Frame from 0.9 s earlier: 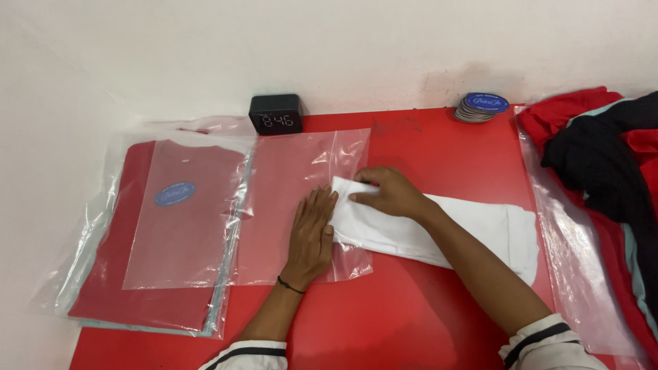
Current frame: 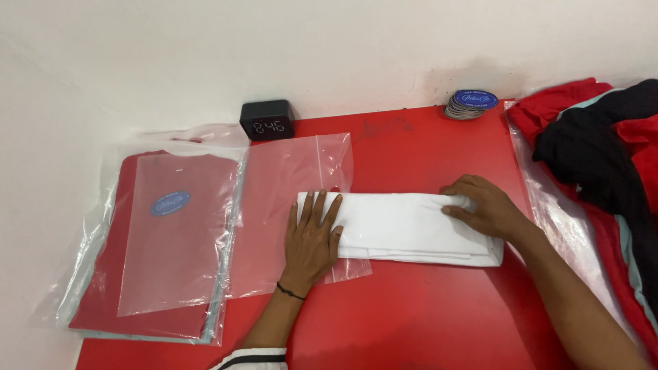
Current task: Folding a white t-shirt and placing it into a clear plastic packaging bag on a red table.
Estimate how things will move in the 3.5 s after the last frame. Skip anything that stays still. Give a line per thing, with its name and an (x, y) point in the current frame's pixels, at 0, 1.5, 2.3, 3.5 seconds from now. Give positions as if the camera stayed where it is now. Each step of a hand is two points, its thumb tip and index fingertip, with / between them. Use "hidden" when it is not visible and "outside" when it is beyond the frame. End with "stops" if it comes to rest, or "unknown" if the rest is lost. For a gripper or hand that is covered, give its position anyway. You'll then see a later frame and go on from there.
folded white t-shirt: (401, 226) (376, 246) (353, 249) (374, 252)
clear plastic zip bag: (250, 221) (325, 210) (320, 214) (368, 218)
left hand: (339, 226)/(341, 196) (423, 241)/(430, 208) (390, 293)/(380, 219) (387, 291)/(377, 220)
right hand: (443, 210)/(444, 195) (429, 226)/(427, 213) (402, 233)/(404, 221) (436, 238)/(432, 223)

